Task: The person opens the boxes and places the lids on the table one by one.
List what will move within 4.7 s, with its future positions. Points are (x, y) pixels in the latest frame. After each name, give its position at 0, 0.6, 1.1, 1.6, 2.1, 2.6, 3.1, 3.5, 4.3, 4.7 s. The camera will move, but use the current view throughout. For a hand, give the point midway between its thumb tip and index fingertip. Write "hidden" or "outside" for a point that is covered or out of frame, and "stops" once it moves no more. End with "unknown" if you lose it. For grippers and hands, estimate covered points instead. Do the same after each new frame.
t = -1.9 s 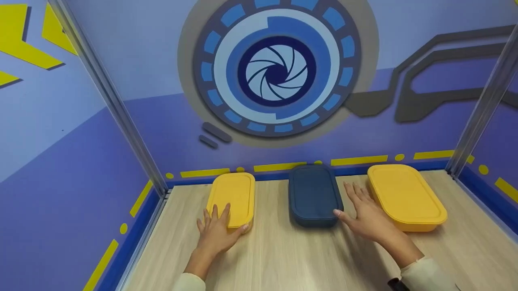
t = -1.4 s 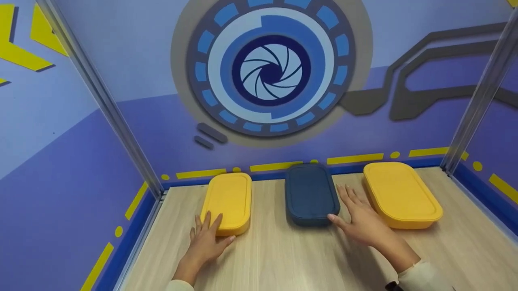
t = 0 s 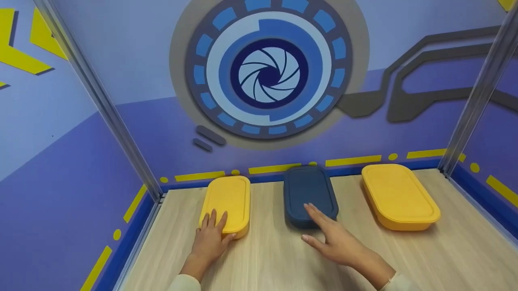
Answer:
small yellow box lid: (227, 204) (228, 211) (232, 220) stops
small yellow box base: (227, 210) (228, 217) (232, 226) stops
left hand: (235, 226) (238, 236) (242, 246) (244, 249) (247, 248) (249, 247) stops
right hand: (305, 223) (275, 249) (263, 254) (256, 245) (253, 247) stops

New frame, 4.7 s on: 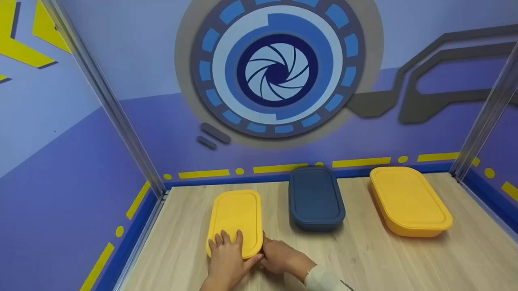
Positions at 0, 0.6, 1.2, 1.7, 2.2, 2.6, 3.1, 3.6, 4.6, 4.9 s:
small yellow box lid: (236, 222) (236, 223) (236, 222) (236, 221) (236, 222) (236, 221) (235, 220) (234, 218) (228, 204) (223, 201)
left hand: (254, 245) (253, 245) (252, 245) (254, 246) (253, 245) (254, 245) (254, 243) (254, 243) (240, 224) (233, 218)
right hand: (258, 251) (258, 247) (257, 248) (256, 248) (256, 244) (255, 240) (256, 245) stops

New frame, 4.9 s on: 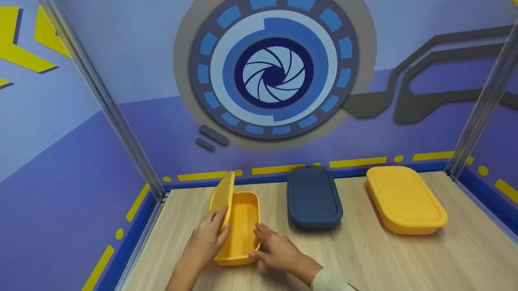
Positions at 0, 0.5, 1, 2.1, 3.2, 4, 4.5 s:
small yellow box lid: (223, 201) (216, 204) (211, 205) (199, 211) (191, 221) (192, 228) (192, 228)
left hand: (232, 218) (220, 217) (215, 220) (189, 221) (175, 236) (183, 249) (183, 249)

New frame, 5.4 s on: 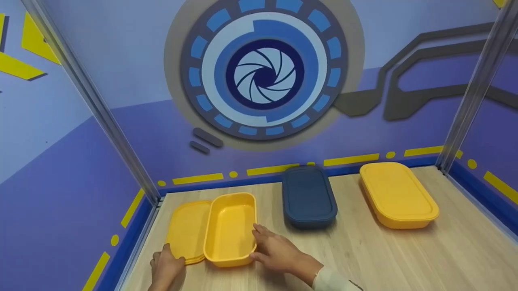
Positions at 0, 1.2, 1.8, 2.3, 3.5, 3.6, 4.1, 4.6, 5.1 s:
small yellow box base: (231, 229) (231, 229) (231, 229) (231, 229) (235, 221) (235, 220) (235, 214) (234, 211) (232, 209)
left hand: (181, 257) (182, 251) (201, 255) (218, 263) (238, 254) (238, 253) (238, 246) (236, 241) (234, 238)
right hand: (254, 246) (269, 244) (293, 245) (314, 240) (338, 233) stops

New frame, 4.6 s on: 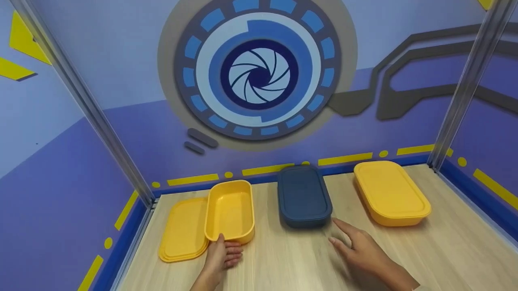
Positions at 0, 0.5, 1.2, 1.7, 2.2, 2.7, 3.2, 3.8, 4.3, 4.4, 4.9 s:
left hand: (232, 241) (230, 239) (228, 238) (226, 238) (239, 239) (251, 242) (258, 241) (269, 235) (276, 219) (277, 216) (286, 221)

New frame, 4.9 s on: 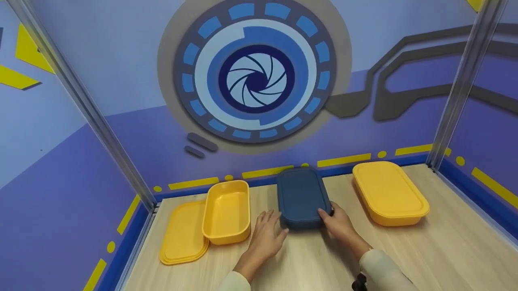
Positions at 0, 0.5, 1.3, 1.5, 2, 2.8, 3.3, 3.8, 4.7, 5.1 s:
dark blue lidded box: (303, 197) (303, 197) (306, 201) (309, 206) (318, 221) (323, 225) stops
left hand: (286, 222) (292, 225) (296, 229) (301, 236) (313, 255) (322, 258) (327, 252) (334, 251) (339, 248) (339, 248)
right hand: (326, 208) (327, 208) (328, 214) (332, 218) (343, 234) (348, 240) (346, 246) stops

